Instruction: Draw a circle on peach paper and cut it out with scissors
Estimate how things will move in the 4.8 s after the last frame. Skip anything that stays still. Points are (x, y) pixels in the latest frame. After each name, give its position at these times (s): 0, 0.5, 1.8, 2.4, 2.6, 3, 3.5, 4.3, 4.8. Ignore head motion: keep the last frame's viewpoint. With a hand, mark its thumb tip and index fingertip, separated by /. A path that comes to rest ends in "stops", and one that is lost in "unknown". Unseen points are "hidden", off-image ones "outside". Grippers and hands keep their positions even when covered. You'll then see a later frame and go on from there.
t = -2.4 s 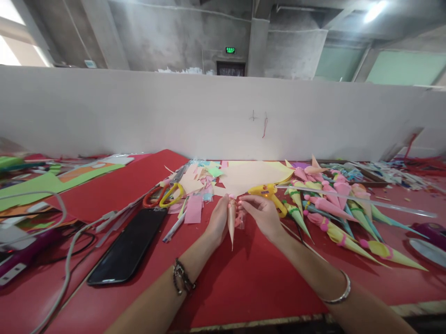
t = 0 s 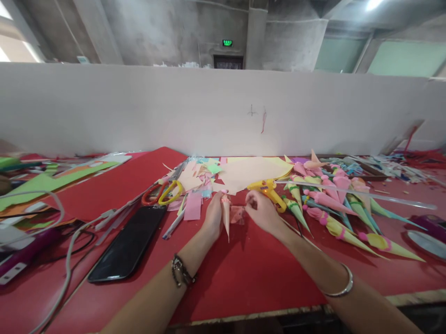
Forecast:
right hand: (248, 206)/(245, 204) (240, 215)/(235, 211) (247, 193)/(244, 194) (244, 196)/(239, 196) (242, 197)/(240, 196) (245, 194)/(244, 199) (246, 194)/(242, 192) (244, 196)/(246, 195) (240, 199)/(240, 198)

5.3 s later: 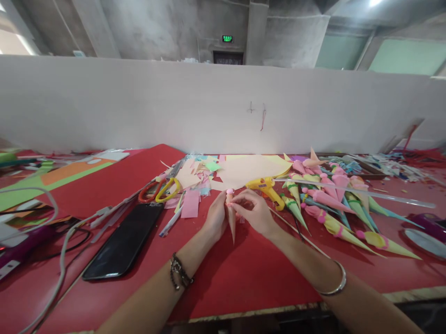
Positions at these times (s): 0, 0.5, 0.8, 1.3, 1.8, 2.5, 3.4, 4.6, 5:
peach paper cone with pink top: (231, 215) (231, 215) (230, 214) (231, 214) (230, 213) (222, 209) (236, 214) stops
left hand: (233, 192)/(235, 196) (230, 190)/(234, 190) (231, 190)/(235, 189) (232, 190)/(236, 189) (227, 187)/(238, 190) (218, 184)/(226, 185) (250, 224)/(243, 191) (252, 217)/(250, 202) (251, 220)/(246, 190)
right hand: (233, 205)/(231, 204) (234, 203)/(230, 204) (233, 204)/(231, 201) (235, 202)/(233, 201) (232, 203)/(233, 201) (229, 208)/(228, 217) (233, 214)/(225, 209) (232, 216)/(238, 216) (229, 216)/(227, 218)

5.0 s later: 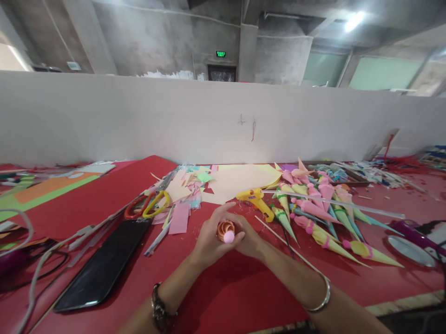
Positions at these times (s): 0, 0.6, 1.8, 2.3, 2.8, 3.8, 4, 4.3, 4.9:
peach paper cone with pink top: (226, 232) (217, 229) (207, 217) (217, 220) (296, 246) (316, 176) (310, 174) (312, 177) hidden
left hand: (240, 236)/(235, 205) (232, 229)/(223, 203) (199, 198)/(200, 195) (170, 199)/(200, 189) (182, 198)/(202, 189) (185, 199)/(201, 194) (186, 200)/(200, 195) (187, 199)/(202, 194) (219, 214)/(216, 201)
right hand: (219, 232)/(216, 234) (217, 226)/(215, 231) (216, 230)/(218, 234) (236, 236)/(244, 243) (338, 292)/(327, 282) (319, 183)/(322, 195) (313, 181)/(319, 190) (318, 186)/(323, 196) (260, 212)/(260, 203)

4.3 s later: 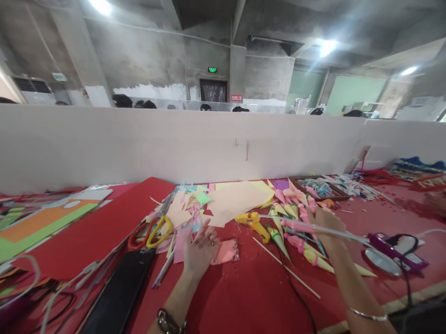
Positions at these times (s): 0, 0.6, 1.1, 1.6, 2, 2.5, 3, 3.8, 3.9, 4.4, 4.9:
small plastic bag of pink pieces: (226, 251) (226, 251) (230, 251) (226, 247) (224, 245) (225, 249) (226, 253) (148, 215) (157, 214) (176, 215) (191, 215)
yellow glue gun: (252, 222) (254, 223) (261, 223) (261, 226) stops
left hand: (194, 228)/(207, 221) (223, 240)/(219, 226) (235, 261)/(232, 243) (233, 258)/(230, 235) (232, 254)/(229, 232) (232, 255)/(235, 238) (233, 257)/(230, 249) (155, 218)/(141, 207) (161, 218)/(152, 210) (197, 210)/(197, 199) (228, 228)/(227, 218)
right hand: (308, 208)/(313, 216) (259, 234)/(259, 225) (267, 231)/(267, 228) (267, 237)/(266, 228) (242, 259)/(231, 243) (236, 265)/(217, 251) (236, 271)/(221, 258) (252, 291)/(242, 285) (252, 292)/(242, 285) (252, 292)/(242, 289) (252, 290)/(241, 289)

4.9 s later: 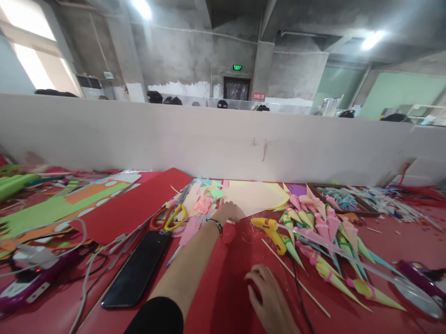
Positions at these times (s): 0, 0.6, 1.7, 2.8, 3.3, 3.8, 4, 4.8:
large peach paper sheet: (252, 197) hidden (230, 170) outside outside outside stops
right hand: (256, 287)/(245, 283) (254, 287)/(244, 284) (256, 285)/(245, 282) outside/(263, 326) (333, 288)/(329, 279) (277, 236)/(278, 231) (280, 236)/(282, 231) (294, 265)/(294, 259)

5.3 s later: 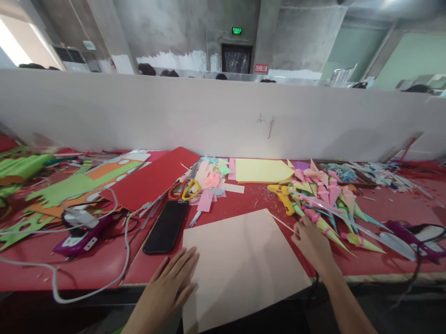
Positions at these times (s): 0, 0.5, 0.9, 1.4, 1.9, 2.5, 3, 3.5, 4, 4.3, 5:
large peach paper sheet: (241, 264) (235, 253) (237, 253) (237, 253) (237, 253) (237, 253) (237, 253) (240, 252) (253, 169) (203, 214) (231, 244)
thin wooden stick: (286, 225) (244, 220) (230, 181) (251, 189) stops
white and blue pen: (196, 218) (196, 218) (196, 218) (195, 220) (235, 206) (264, 233) (267, 235) (259, 282) (308, 215) (267, 205) (261, 220)
left hand: (193, 285)/(200, 254) (207, 272)/(206, 243) (211, 269)/(207, 241) (211, 268)/(207, 241) (199, 253)/(195, 233) (161, 241)/(151, 222) (160, 232)/(154, 216) (167, 257)/(172, 239) (208, 264)/(222, 263) (178, 243)/(208, 238) (205, 255)/(208, 264)
right hand: (297, 232)/(296, 234) (265, 228)/(260, 228) (239, 184)/(236, 185) (200, 214)/(197, 215) (228, 202)/(226, 203) (258, 230)/(252, 229) (258, 231)/(251, 232) (250, 275)/(242, 277) (287, 191)/(280, 190) (256, 200)/(251, 207) (261, 221)/(254, 223)

